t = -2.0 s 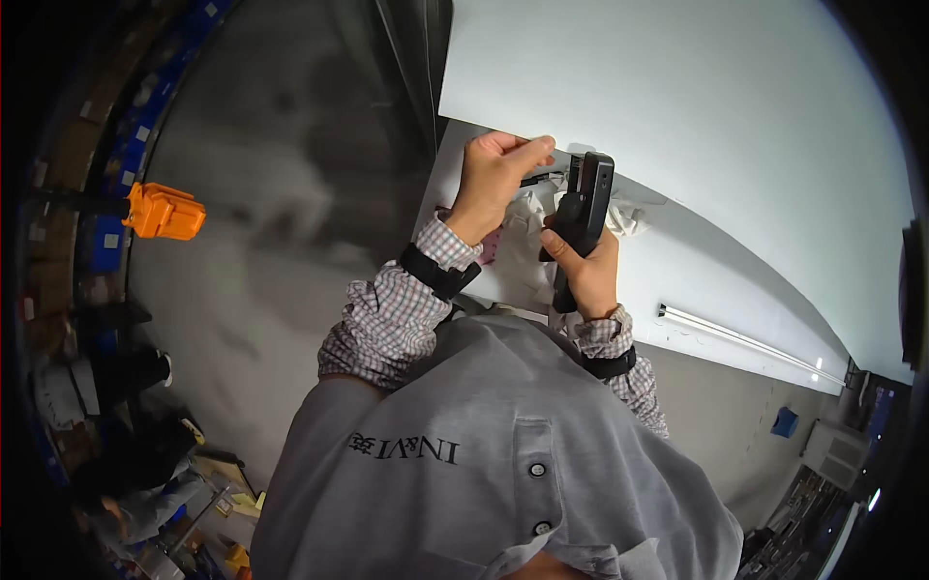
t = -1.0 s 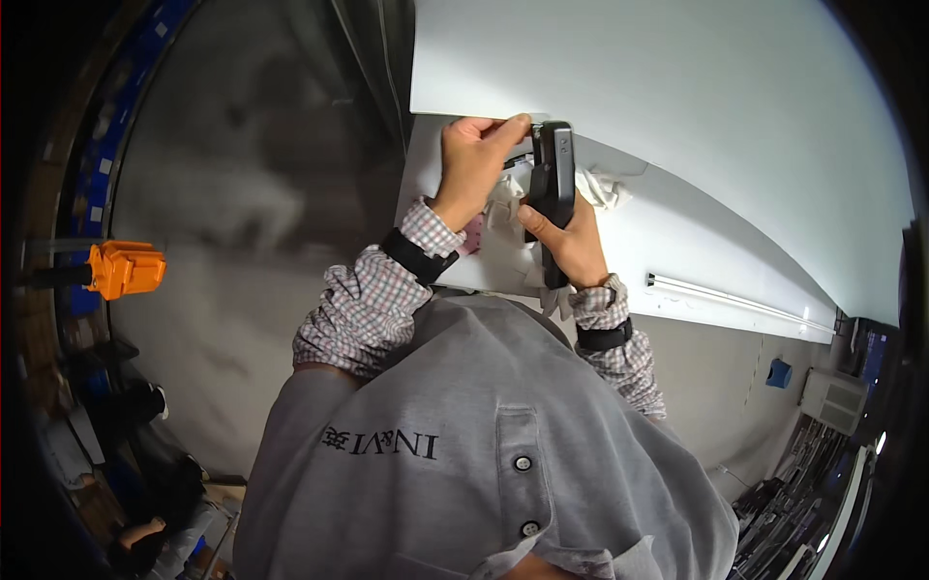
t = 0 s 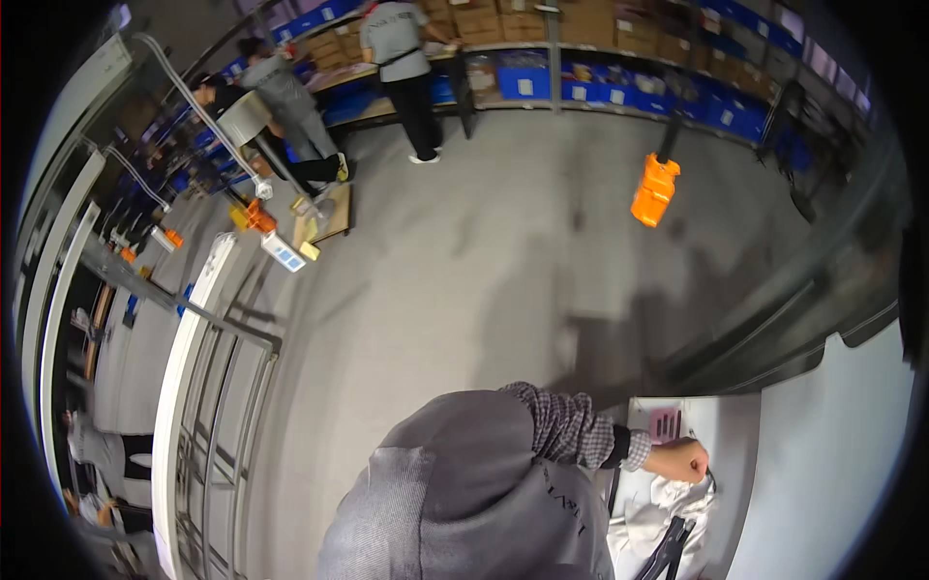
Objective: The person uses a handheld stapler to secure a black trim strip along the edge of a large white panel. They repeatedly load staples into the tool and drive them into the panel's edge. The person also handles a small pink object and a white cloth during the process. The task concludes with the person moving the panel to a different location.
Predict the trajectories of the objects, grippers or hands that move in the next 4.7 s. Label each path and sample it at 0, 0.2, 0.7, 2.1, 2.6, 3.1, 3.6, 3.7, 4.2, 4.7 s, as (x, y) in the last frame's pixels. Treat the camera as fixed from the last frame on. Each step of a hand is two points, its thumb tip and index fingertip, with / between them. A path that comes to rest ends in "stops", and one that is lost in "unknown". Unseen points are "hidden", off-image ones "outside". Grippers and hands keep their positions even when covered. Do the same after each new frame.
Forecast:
thin black and silver strip: hidden hidden (728, 502) (722, 462) (725, 453) (727, 445) (729, 436) (730, 441) (724, 442) (719, 443)
left hand: (694, 481)/(691, 480) (685, 476)/(681, 475) (694, 519)/(689, 518) (696, 464)/(689, 464) (702, 447)/(690, 444) (708, 414)/(702, 410) (724, 426)/(724, 426) (721, 434)/(721, 433) stops
right hand: (702, 574)/(710, 567) (702, 570)/(706, 569) (705, 511)/(701, 509) (717, 456)/(703, 471) (721, 453)/(709, 453) (722, 422)/(713, 419) (733, 443)/(727, 444) (733, 452)/(727, 453) (725, 452)/(717, 451) (726, 448)/(719, 447)

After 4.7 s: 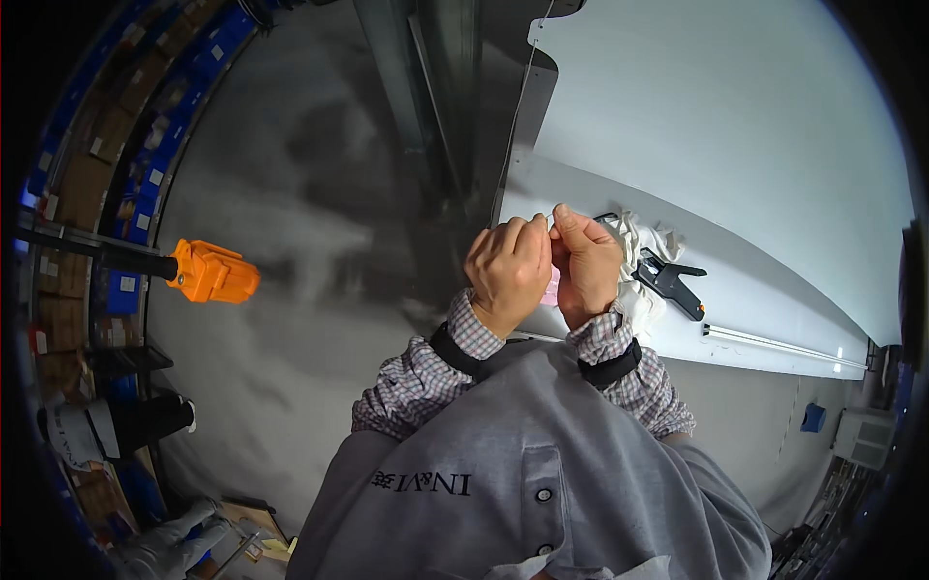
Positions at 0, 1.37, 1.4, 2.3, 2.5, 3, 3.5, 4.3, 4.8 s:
thin black and silver strip: (552, 220) (537, 192) (532, 187) (528, 194) (539, 202) (542, 206) (537, 209) (517, 211) (520, 211)
left hand: (540, 226)/(542, 226) (523, 204)/(526, 205) (514, 199)/(516, 200) (503, 195)/(500, 197) (517, 197)/(513, 200) (520, 205)/(516, 209) (515, 205)/(509, 208) (510, 209)/(523, 213) (520, 212)/(527, 214)
right hand: (563, 211)/(555, 217) (561, 206)/(556, 205) (565, 199)/(558, 197) (578, 200)/(562, 214) (577, 207)/(562, 221) (577, 219)/(558, 216) (565, 215)/(551, 222) stops

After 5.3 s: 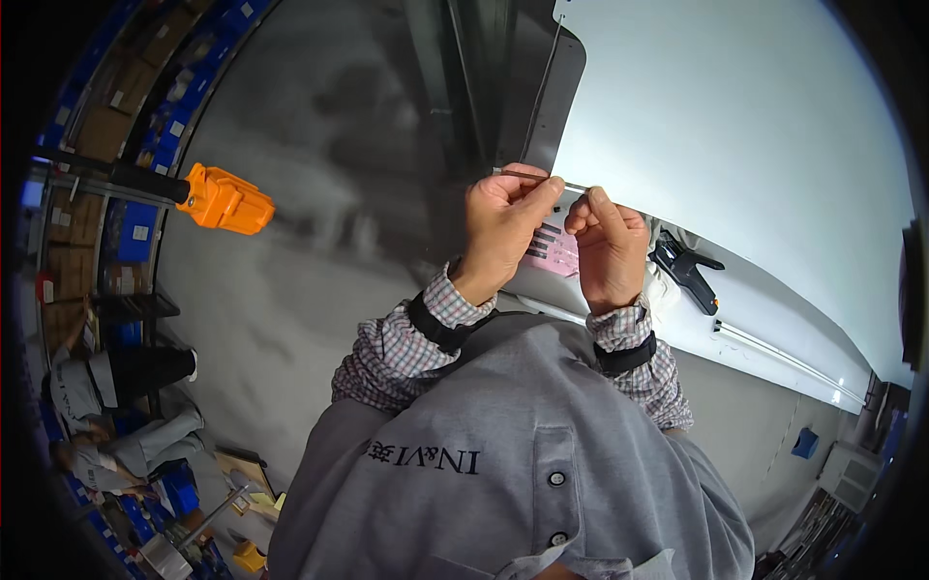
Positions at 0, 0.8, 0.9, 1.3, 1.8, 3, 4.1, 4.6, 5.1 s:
black handheld stapler: (685, 271) (685, 271) (675, 255) (675, 266) (718, 291) (595, 266) (608, 271) (608, 269) (590, 271)
thin black and silver strip: (546, 180) (515, 159) (525, 156) (531, 162) (535, 160) (544, 221) (548, 247) (548, 246) outside
left hand: (559, 182)/(558, 186) (567, 169)/(563, 178) (572, 166)/(566, 177) (573, 167)/(568, 177) (574, 164)/(566, 175) (577, 219)/(578, 223) (590, 240)/(590, 229) (596, 242)/(597, 232) (523, 170)/(525, 152)
right hand: (599, 193)/(584, 199) (638, 230)/(638, 219) (673, 263)/(680, 230) (686, 300)/(689, 239) (727, 325)/(723, 281) (547, 277)/(567, 239) (558, 276)/(570, 247) (561, 274)/(572, 251) (563, 287)/(584, 259)

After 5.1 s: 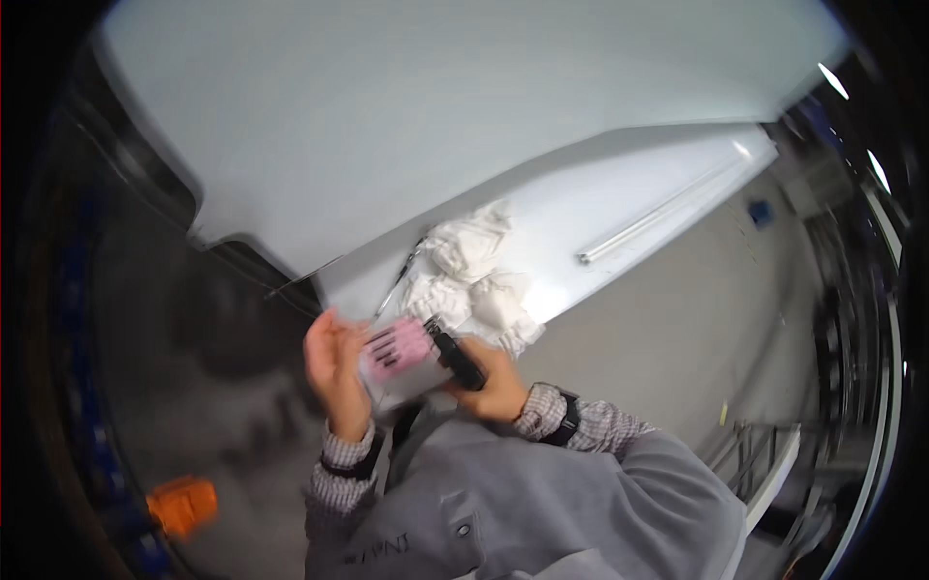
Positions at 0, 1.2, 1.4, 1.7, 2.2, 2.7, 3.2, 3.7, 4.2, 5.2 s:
black handheld stapler: (459, 360) (490, 529) (465, 539) outside outside (191, 430) (151, 296) (149, 171) (155, 200) (252, 228)
thin black and silver strip: (295, 283) (295, 283) (295, 283) (295, 283) (295, 283) (295, 283) (295, 283) (295, 283) (341, 87) hidden
large white panel with black backing: (421, 94) (421, 94) (421, 94) (421, 94) (421, 94) (421, 94) (421, 94) (421, 94) outside (767, 71)
orange pendant control: (181, 505) (181, 505) (181, 505) (181, 505) (181, 505) (181, 505) (127, 330) hidden hidden hidden
left hand: (347, 333)/(338, 314) (369, 332)/(394, 327) (375, 346)/(401, 342) (394, 390)/(422, 387) (457, 484)/(451, 492) (99, 270)/(117, 272) unknown
right hand: (451, 388)/(448, 354) (466, 525)/(489, 516) (438, 533)/(466, 525) (416, 578)/(442, 572) outside (177, 431)/(191, 417) (135, 310)/(150, 274) (140, 182)/(156, 158) (155, 190)/(169, 187) (264, 206)/(280, 222)

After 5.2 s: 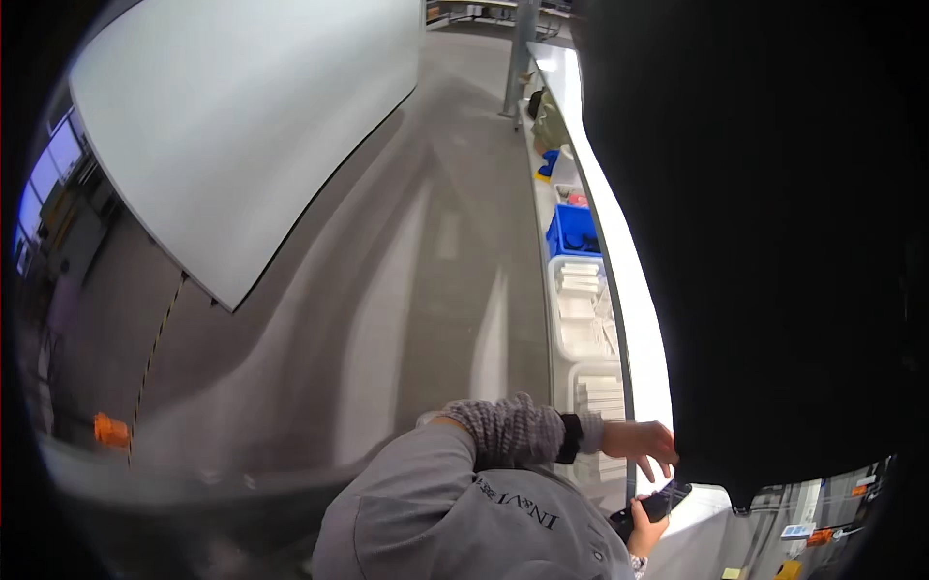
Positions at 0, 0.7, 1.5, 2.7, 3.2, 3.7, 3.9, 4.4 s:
black handheld stapler: (652, 509) (599, 485) (524, 498) (500, 483) (485, 484) stops
thin black and silver strip: hidden (661, 512) (590, 522) (546, 498) (534, 498) stops
large white panel with black backing: (755, 246) (724, 341) (708, 346) (648, 370) (635, 374) stops
left hand: (669, 454)/(678, 453) (665, 474)/(654, 482) (599, 488)/(595, 491) (555, 467)/(548, 474) (539, 465)/(536, 475) stops
right hand: (637, 503)/(649, 495) (604, 465)/(607, 471) (523, 471)/(536, 495) (502, 455)/(518, 475) (491, 457)/(510, 479) stops

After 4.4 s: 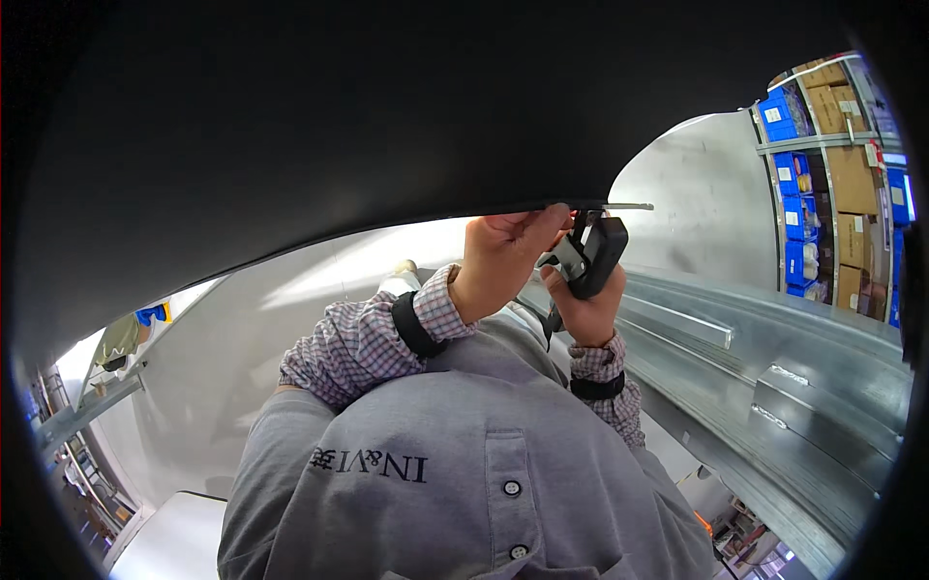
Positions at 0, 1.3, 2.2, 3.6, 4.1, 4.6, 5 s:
thin black and silver strip: (611, 206) (614, 216) (593, 166) hidden hidden hidden hidden
large white panel with black backing: (356, 116) (360, 131) (325, 90) hidden hidden hidden hidden
left hand: (559, 212)/(569, 204) (561, 226)/(573, 217) (543, 176)/(555, 173) (317, 277)/(324, 275) (352, 276)/(358, 277) (292, 275)/(294, 273) (296, 255)/(297, 256)
right hand: (550, 271)/(567, 231) (552, 272)/(566, 242) (538, 253)/(562, 222) (455, 55)/(466, 50) (409, 66)/(393, 76) (453, 163)/(454, 167) (352, 156)/(353, 158)

